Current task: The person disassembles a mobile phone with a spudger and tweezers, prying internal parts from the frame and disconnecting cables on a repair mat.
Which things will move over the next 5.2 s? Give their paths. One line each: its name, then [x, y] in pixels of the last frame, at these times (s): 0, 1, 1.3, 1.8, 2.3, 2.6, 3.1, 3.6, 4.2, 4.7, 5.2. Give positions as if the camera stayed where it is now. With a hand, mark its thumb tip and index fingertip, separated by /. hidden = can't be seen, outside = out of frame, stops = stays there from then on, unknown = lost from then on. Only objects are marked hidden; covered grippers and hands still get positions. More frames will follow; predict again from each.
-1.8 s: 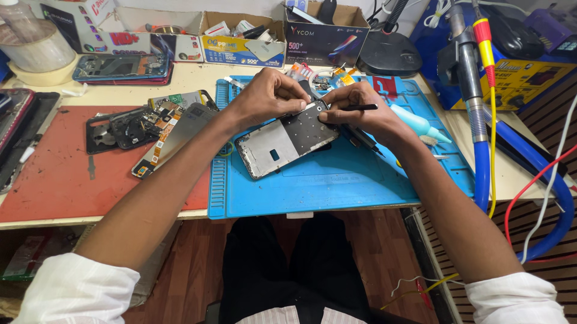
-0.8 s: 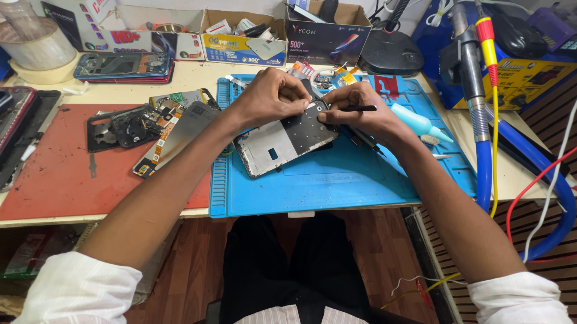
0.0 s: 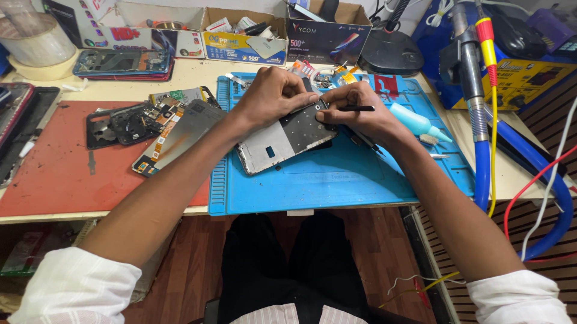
left hand: [316, 98]/[304, 103] [313, 101]/[303, 104] [302, 110]/[308, 104] [319, 98]/[299, 106] [313, 99]/[306, 108] [311, 103]/[302, 106] [318, 94]/[302, 105] [314, 103]/[300, 108] [313, 99]/[307, 104] [318, 102]/[304, 103] [322, 87]/[301, 102]
right hand: [319, 117]/[321, 107] [317, 118]/[318, 111] [319, 118]/[321, 111] [319, 121]/[315, 109] [319, 119]/[320, 110] [315, 122]/[317, 117] [317, 122]/[319, 117] [314, 127]/[317, 123] [318, 120]/[318, 110] [314, 124]/[311, 115] [314, 122]/[317, 118]

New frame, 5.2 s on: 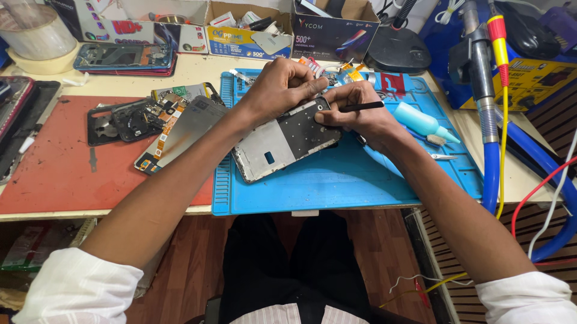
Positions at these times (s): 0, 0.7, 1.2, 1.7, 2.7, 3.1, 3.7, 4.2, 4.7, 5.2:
silver and black phone midframe: [286, 140] [284, 144] [285, 143] [285, 143] [285, 143] [286, 141] [287, 139] [282, 142] [311, 138] [324, 136]
black tweezers: [360, 106] [357, 107] [356, 107] [356, 107] [356, 107] [358, 105] [363, 104] [357, 109] [375, 93] [377, 92]
left hand: [328, 84]/[306, 99] [319, 101]/[317, 97] [323, 100]/[318, 94] [321, 101]/[315, 92] [320, 100]/[314, 94] [319, 96]/[315, 87] [324, 93]/[317, 93] [321, 101]/[309, 100] [316, 88]/[321, 81] [310, 81]/[308, 85]
right hand: [319, 119]/[322, 116] [316, 122]/[316, 116] [315, 121]/[317, 118] [316, 122]/[313, 114] [315, 120]/[314, 115] [316, 118]/[319, 116] [319, 114]/[317, 112] [315, 120]/[311, 112] [332, 96]/[334, 94] [334, 91]/[330, 90]

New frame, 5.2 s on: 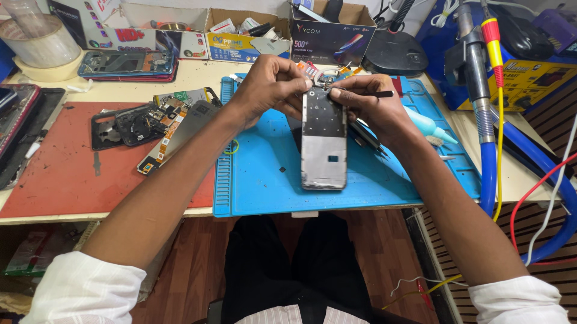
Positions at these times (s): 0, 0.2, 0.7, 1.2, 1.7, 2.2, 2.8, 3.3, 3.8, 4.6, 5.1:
silver and black phone midframe: [324, 138] [324, 144] [329, 145] [323, 141] [319, 150] [321, 151] [316, 114] [334, 125] stops
black tweezers: [375, 95] [365, 101] [366, 101] [363, 104] [354, 111] [357, 110] [374, 101] [381, 98] stops
left hand: [309, 84]/[307, 88] [312, 92]/[302, 98] [302, 101]/[305, 99] [307, 95]/[313, 91] [319, 97]/[299, 103] [309, 102]/[303, 105] [289, 74]/[288, 76] [307, 101]/[289, 109] [303, 86]/[294, 101] [310, 100]/[295, 107] [298, 102]/[296, 106]
right hand: [333, 94]/[329, 92] [325, 103]/[322, 100] [328, 103]/[323, 94] [326, 111]/[322, 98] [316, 122]/[318, 110] [319, 122]/[318, 108] [332, 109]/[325, 95] [336, 106]/[332, 102] stops

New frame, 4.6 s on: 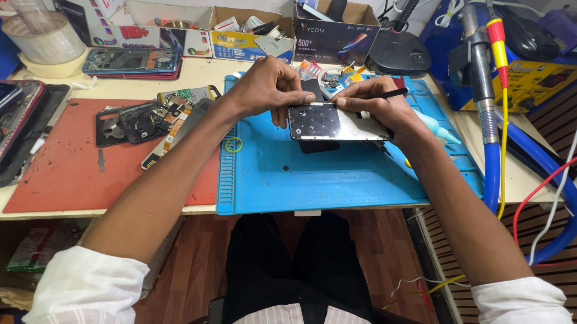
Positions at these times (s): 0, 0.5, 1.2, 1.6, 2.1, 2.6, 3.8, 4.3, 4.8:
black tweezers: [387, 95] [386, 93] [383, 94] [386, 93] [380, 96] [383, 95] [383, 97] [386, 95] [376, 99]
left hand: [312, 98]/[296, 105] [300, 99]/[297, 104] [318, 97]/[308, 105] [305, 97]/[310, 96] [316, 104]/[299, 108] [308, 103]/[308, 105] [320, 103]/[309, 108] [319, 99]/[315, 105] [320, 105]/[311, 111]

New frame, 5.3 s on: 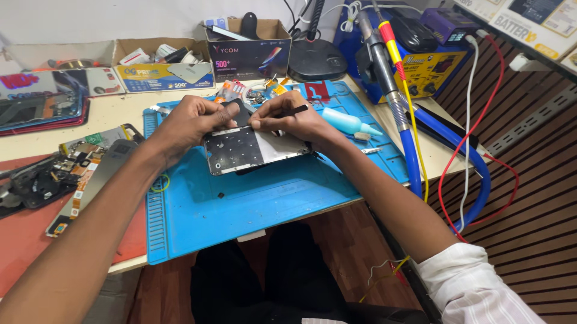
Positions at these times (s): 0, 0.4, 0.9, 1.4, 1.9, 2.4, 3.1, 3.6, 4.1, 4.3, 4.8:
silver and black phone midframe: [258, 148] [260, 144] [249, 146] [244, 147] [244, 146] [247, 150] [245, 153] [242, 150] [239, 153] [240, 152] [237, 148]
black tweezers: [289, 112] [293, 109] [283, 110] [276, 113] [278, 111] [278, 112] [283, 113] [282, 108] [275, 113] stops
left hand: [236, 113]/[232, 132] [237, 129]/[235, 129] [235, 127]/[228, 129] [226, 130]/[222, 132] [219, 128]/[222, 131] [232, 130]/[219, 138] [228, 137]/[223, 140] [226, 117]/[223, 133] [225, 134]/[221, 133] [232, 130]/[219, 135] [219, 126]/[222, 130]
right hand: [256, 126]/[252, 123] [256, 125]/[256, 122] [246, 128]/[244, 124] [239, 131]/[238, 127] [240, 127]/[238, 126] [242, 130]/[237, 127] [245, 121]/[238, 127] [238, 106]/[250, 130] [231, 114]/[251, 133] stops

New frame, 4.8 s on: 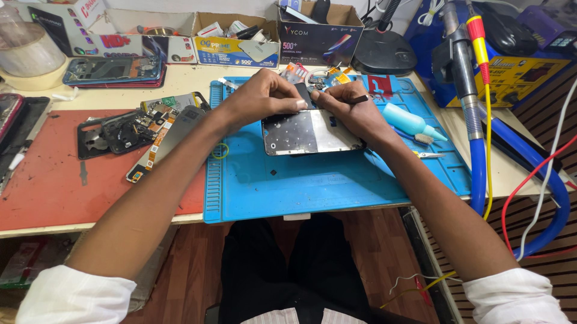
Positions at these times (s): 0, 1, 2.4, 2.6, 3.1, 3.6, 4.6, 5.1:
silver and black phone midframe: [313, 132] [310, 138] [307, 140] [307, 139] [302, 146] stops
black tweezers: [357, 100] [345, 108] [345, 108] [345, 106] [341, 111] [343, 110] [338, 112] [341, 109]
left hand: [302, 107]/[302, 112] [312, 98]/[296, 118] [296, 119]/[306, 117] [304, 117]/[302, 120] [317, 121]/[298, 121] [299, 125]/[302, 120] [315, 122]/[288, 124] [305, 108]/[307, 108]
right hand: [314, 96]/[325, 118] [310, 100]/[327, 118] [314, 96]/[322, 117] [313, 95]/[320, 117] [313, 93]/[318, 106] [313, 93]/[318, 116] [309, 94]/[324, 115] [313, 95]/[317, 114]

